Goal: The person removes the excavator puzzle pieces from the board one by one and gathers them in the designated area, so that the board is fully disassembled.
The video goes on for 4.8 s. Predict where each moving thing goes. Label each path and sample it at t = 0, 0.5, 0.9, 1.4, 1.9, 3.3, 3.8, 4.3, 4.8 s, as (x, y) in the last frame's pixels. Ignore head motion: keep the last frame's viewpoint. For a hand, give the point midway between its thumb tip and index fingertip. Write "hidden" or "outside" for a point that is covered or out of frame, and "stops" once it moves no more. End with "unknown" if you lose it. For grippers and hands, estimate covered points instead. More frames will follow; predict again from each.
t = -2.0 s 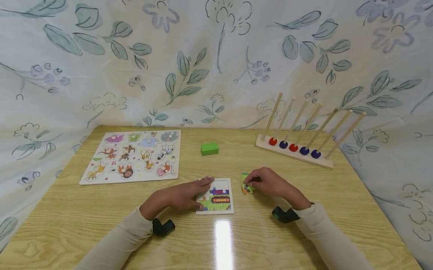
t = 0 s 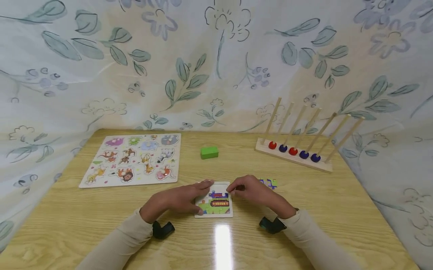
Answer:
right hand: (231, 193) (222, 192) (220, 192) (218, 193) (216, 189) (217, 194) (218, 194) (220, 193) (224, 194)

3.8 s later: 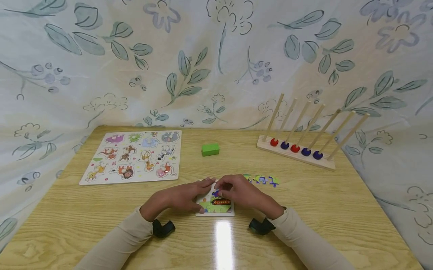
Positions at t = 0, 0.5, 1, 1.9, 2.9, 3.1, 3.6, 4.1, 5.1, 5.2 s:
blue and red excavator center puzzle piece: (216, 195) (218, 195) (223, 197) (246, 192) (261, 193) (261, 193) (261, 194) (261, 194) hidden hidden
right hand: (218, 192) (220, 191) (224, 192) (249, 186) (264, 188) (264, 187) (265, 185) (253, 186) (225, 191) (225, 191)

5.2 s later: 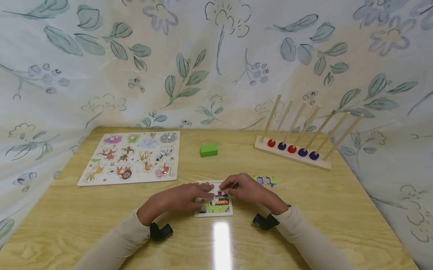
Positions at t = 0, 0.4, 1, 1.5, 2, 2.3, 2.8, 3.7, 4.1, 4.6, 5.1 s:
purple and red excavator edge puzzle piece: (223, 195) (222, 196) (223, 197) (222, 196) (223, 197) (222, 197) (223, 196) (222, 196) (222, 197) (224, 194) (242, 190)
left hand: (211, 203) (218, 213) (217, 217) unknown
right hand: (224, 190) (223, 190) (222, 190) (221, 191) (219, 193) (220, 194) (221, 193) (222, 193) (222, 193) (224, 190) (242, 185)

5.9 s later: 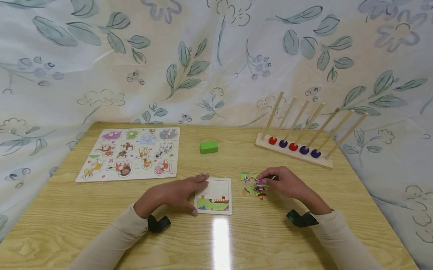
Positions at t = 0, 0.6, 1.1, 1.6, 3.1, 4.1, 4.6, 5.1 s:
purple and red excavator edge puzzle piece: (261, 185) (266, 186) (270, 189) (271, 190) hidden (271, 190) stops
right hand: (262, 180) (268, 183) (273, 188) (274, 187) (248, 184) (217, 198) (212, 199) (211, 202)

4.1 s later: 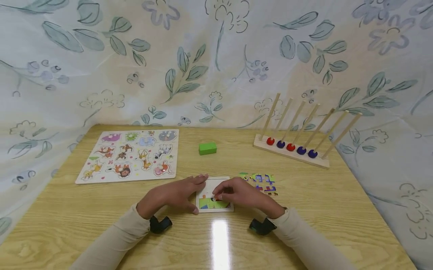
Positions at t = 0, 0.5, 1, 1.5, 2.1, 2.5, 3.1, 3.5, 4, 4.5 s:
green and blue corner puzzle piece: (204, 203) (204, 203) (204, 203) (204, 203) (204, 203) (204, 203) (203, 203) (206, 201) (218, 194) (231, 192)
right hand: (217, 198) (212, 198) (210, 202) (210, 202) (209, 199) (206, 199) (204, 200) (207, 195) (219, 186) (232, 185)

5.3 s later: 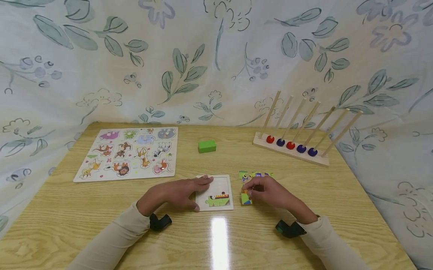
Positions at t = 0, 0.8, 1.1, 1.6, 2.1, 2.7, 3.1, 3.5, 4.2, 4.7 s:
right hand: (247, 192) (248, 197) (250, 197) (247, 195) (228, 196) (219, 197) (219, 195) (218, 196) (215, 199) (216, 200)

